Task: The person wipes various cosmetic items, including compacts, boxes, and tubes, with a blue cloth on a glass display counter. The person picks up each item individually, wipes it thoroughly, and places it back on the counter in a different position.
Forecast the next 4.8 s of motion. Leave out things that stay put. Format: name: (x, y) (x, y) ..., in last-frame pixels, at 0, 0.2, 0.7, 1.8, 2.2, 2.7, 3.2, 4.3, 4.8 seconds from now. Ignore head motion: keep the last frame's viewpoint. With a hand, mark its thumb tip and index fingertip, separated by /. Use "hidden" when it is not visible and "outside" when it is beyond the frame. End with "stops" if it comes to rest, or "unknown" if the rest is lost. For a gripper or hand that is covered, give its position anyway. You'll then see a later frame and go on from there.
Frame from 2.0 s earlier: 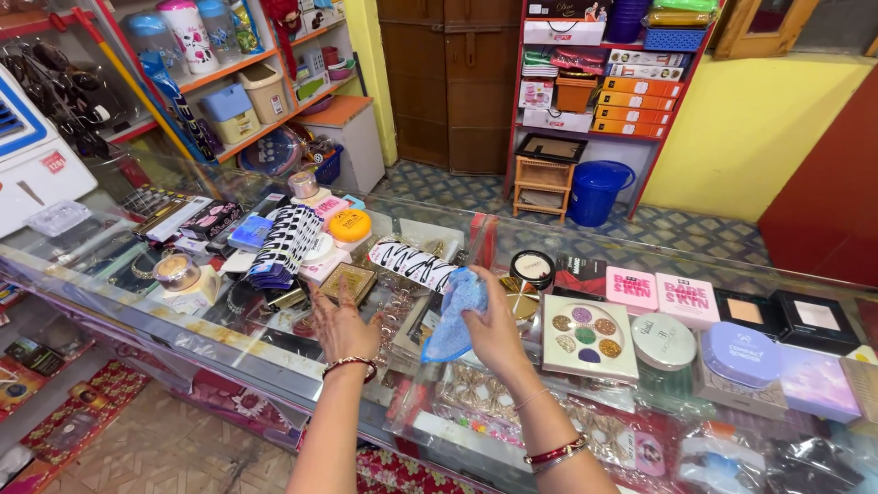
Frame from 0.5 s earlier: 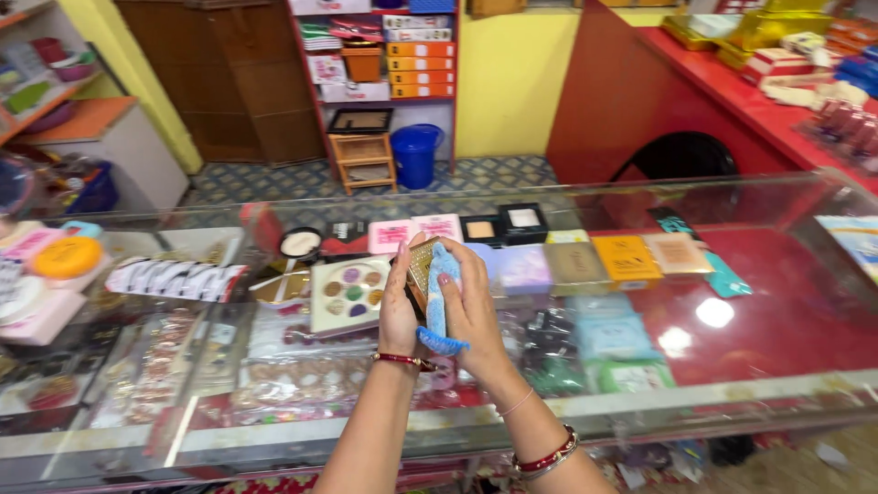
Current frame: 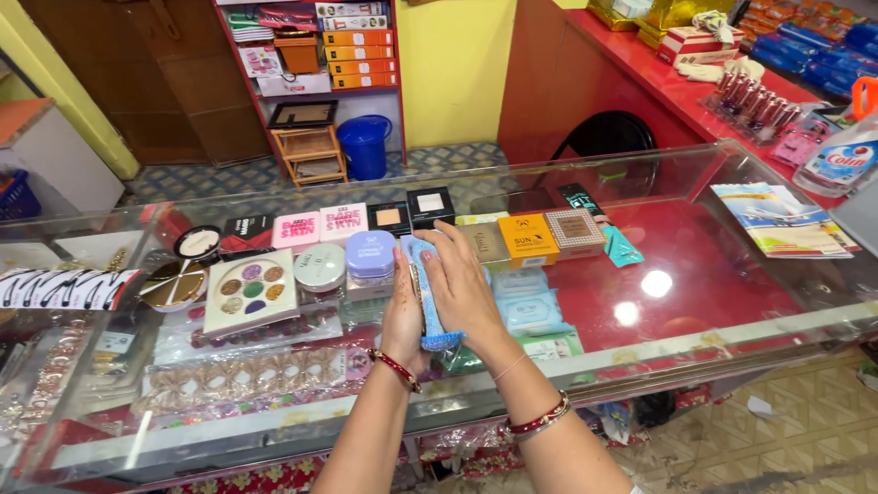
blue cleaning cloth: (427, 291) (429, 302) (414, 295) (398, 222) (429, 246) (432, 249) (466, 258) (430, 256) (460, 292)
gold and black square compact: (414, 281) (409, 285) (406, 298) (409, 277) (410, 270) (398, 249) (428, 262) hidden (439, 286)
left hand: (394, 257)/(436, 252) (380, 255)/(417, 257) (386, 242)/(424, 241) (363, 213)/(415, 221) (397, 235)/(410, 233) (364, 233)/(398, 231) (408, 236)/(416, 239) (399, 245)/(441, 237) (405, 240)/(441, 241)
right hand: (430, 257)/(422, 234) (432, 280)/(433, 249) (405, 256)/(412, 250) (392, 261)/(385, 224) (426, 241)/(427, 226) (421, 264)/(445, 227) (456, 252)/(465, 230) (421, 278)/(425, 250) (479, 259)/(475, 245)

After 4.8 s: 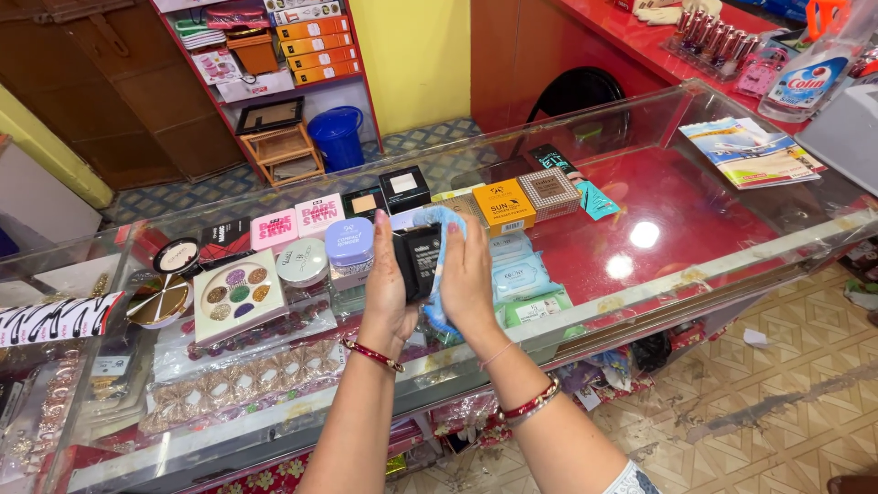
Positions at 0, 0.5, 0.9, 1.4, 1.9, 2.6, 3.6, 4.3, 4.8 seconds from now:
blue cleaning cloth: (439, 261) (415, 229) (451, 219) (520, 256) (570, 236) (559, 246) (564, 255) (555, 268) (472, 285)
gold and black square compact: (418, 259) (417, 251) (415, 245) (488, 221) (563, 178) (558, 174) stops
left hand: (376, 218)/(414, 215) (355, 219)/(406, 213) (369, 215)/(424, 212) (448, 181)/(488, 193) (505, 173)/(517, 169) (508, 169)/(503, 159) (537, 189)/(513, 176) (545, 277)/(534, 238) (461, 304)/(452, 250)
right hand: (452, 225)/(448, 213) (405, 273)/(406, 240) (454, 258)/(457, 230) (497, 252)/(525, 212) (586, 186)/(599, 170) (572, 207)/(584, 174) (563, 217)/(606, 180) (545, 236)/(567, 230) (464, 249)/(478, 247)

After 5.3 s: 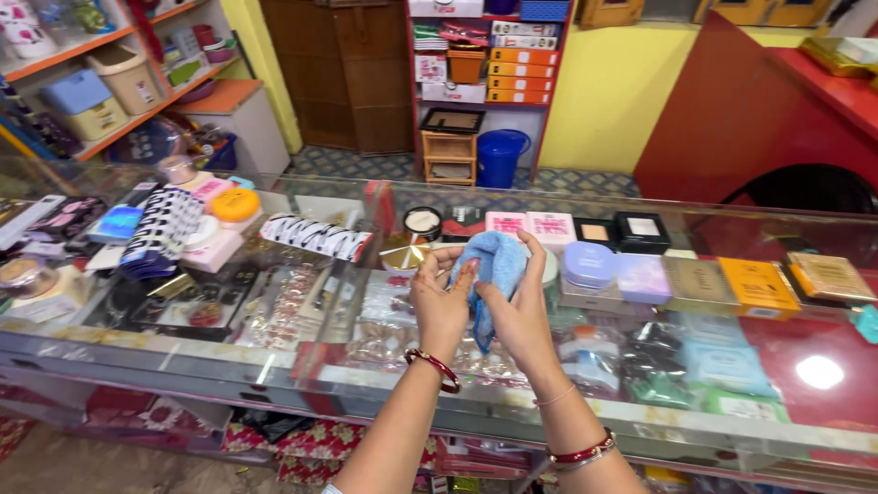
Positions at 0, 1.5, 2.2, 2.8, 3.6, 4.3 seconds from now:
blue cleaning cloth: (492, 272) (307, 223) (218, 232) (259, 221) (440, 232) (600, 289)
bundle of black hair clip cards: (162, 229) (162, 229) (139, 212) (182, 183) (406, 198) (567, 237)
left hand: (475, 266)/(465, 255) (264, 223)/(235, 203) (156, 244)/(98, 222) (192, 216)/(144, 186) (397, 240)/(375, 181) (550, 275)/(536, 216)
right hand: (481, 283)/(519, 233) (305, 223)/(308, 192) (212, 230)/(219, 202) (262, 208)/(273, 191) (468, 181)/(446, 177) (619, 232)/(607, 220)

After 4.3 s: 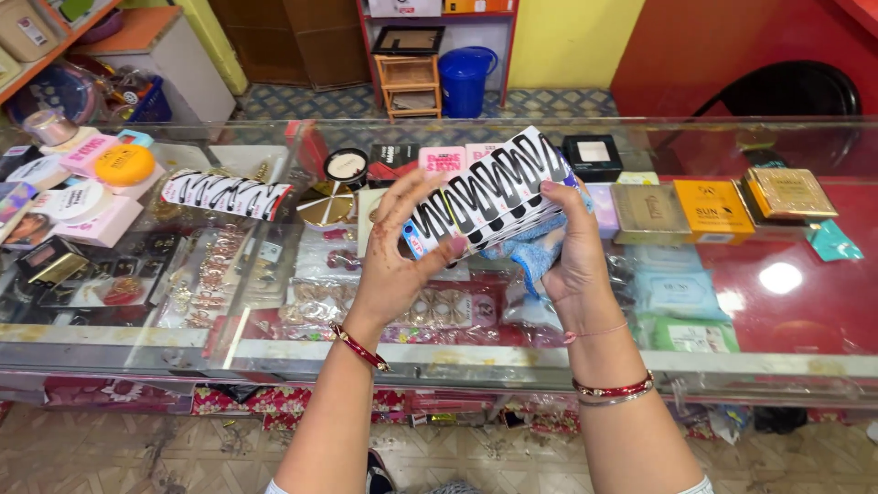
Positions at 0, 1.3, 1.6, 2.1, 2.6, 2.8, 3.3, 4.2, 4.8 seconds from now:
blue cleaning cloth: (530, 255) (519, 271) (517, 261) (506, 263) (509, 261) (540, 256) (538, 259) (543, 279) (548, 275)
bundle of black hair clip cards: (494, 195) (460, 273) (469, 284) (493, 280) (500, 280) (483, 287) (491, 285) (494, 300) (512, 298)
left hand: (467, 246)/(444, 177) (457, 259)/(447, 247) (455, 253)/(451, 253) (452, 255)/(452, 257) (452, 253)/(451, 255) (449, 254)/(449, 266) (462, 258)/(452, 259) (486, 327)/(466, 288) (488, 306)/(502, 270)
right hand: (547, 188)/(539, 172) (475, 296)/(509, 256) (493, 294)/(486, 262) (482, 292)/(472, 260) (473, 289)/(468, 258) (518, 269)/(523, 239) (535, 273)/(543, 242) (532, 296)/(524, 269) (541, 301)/(535, 270)

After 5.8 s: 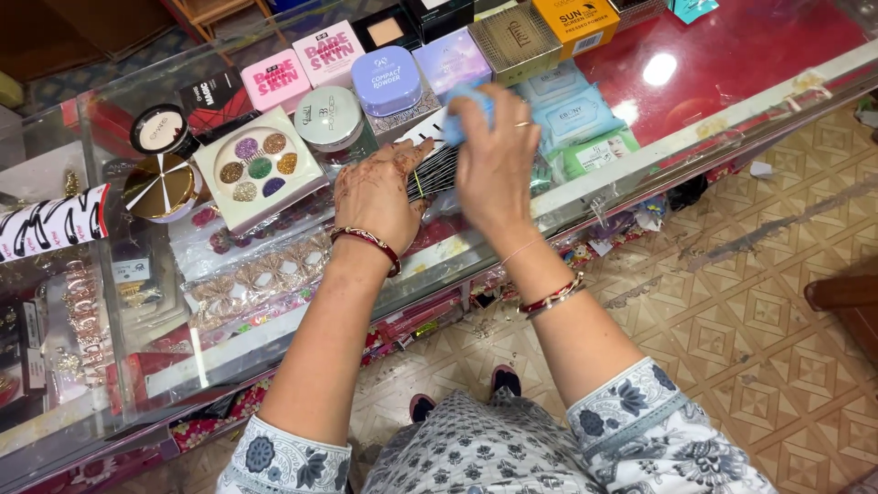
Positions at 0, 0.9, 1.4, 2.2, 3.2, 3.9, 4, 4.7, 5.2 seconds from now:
blue cleaning cloth: (465, 113) (414, 137) (419, 137) (420, 111) (459, 104) (401, 134) (393, 131) (33, 264) (60, 244)
bundle of black hair clip cards: (435, 162) (410, 182) (410, 177) (418, 168) (430, 153) (437, 141) (428, 140) (92, 260) (73, 274)
left hand: (423, 206)/(428, 145) (414, 198)/(410, 157) (420, 203)/(420, 153) (422, 194)/(383, 112) (427, 210)/(385, 140) (425, 209)/(378, 143) (420, 204)/(375, 148) (99, 312)/(14, 275) (93, 323)/(14, 279)
right hand: (470, 137)/(456, 100) (438, 164)/(420, 150) (439, 161)/(423, 147) (438, 147)/(420, 111) (463, 133)/(444, 111) (423, 170)/(398, 144) (415, 171)/(391, 144) (87, 284)/(20, 264) (109, 268)/(61, 264)

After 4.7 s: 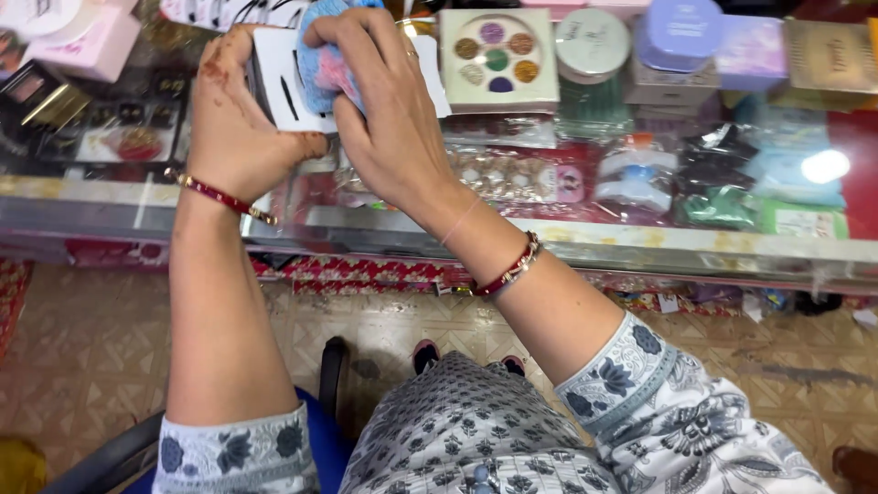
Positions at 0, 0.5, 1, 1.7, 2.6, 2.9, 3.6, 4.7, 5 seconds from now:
blue cleaning cloth: (329, 58) (323, 48) (278, 36) (330, 54) (380, 42) (299, 62) (384, 77) (380, 14) (300, 44)
bundle of black hair clip cards: (343, 80) (306, 82) (325, 74) (324, 92) (342, 106) (328, 108) (328, 114) (320, 64) (307, 75)
left hand: (319, 132)/(283, 58) (300, 137)/(259, 60) (308, 126)/(279, 43) (317, 148)/(279, 66) (309, 150)/(314, 89) (307, 147)/(312, 96) (299, 153)/(315, 61) (311, 23)/(279, 3) outside
right hand: (351, 102)/(326, 52) (345, 94)/(317, 69) (317, 98)/(271, 61) (354, 106)/(321, 86) (398, 75)/(369, 38) (328, 100)/(286, 64) (378, 136)/(360, 99) (309, 27)/outside (322, 57)/outside

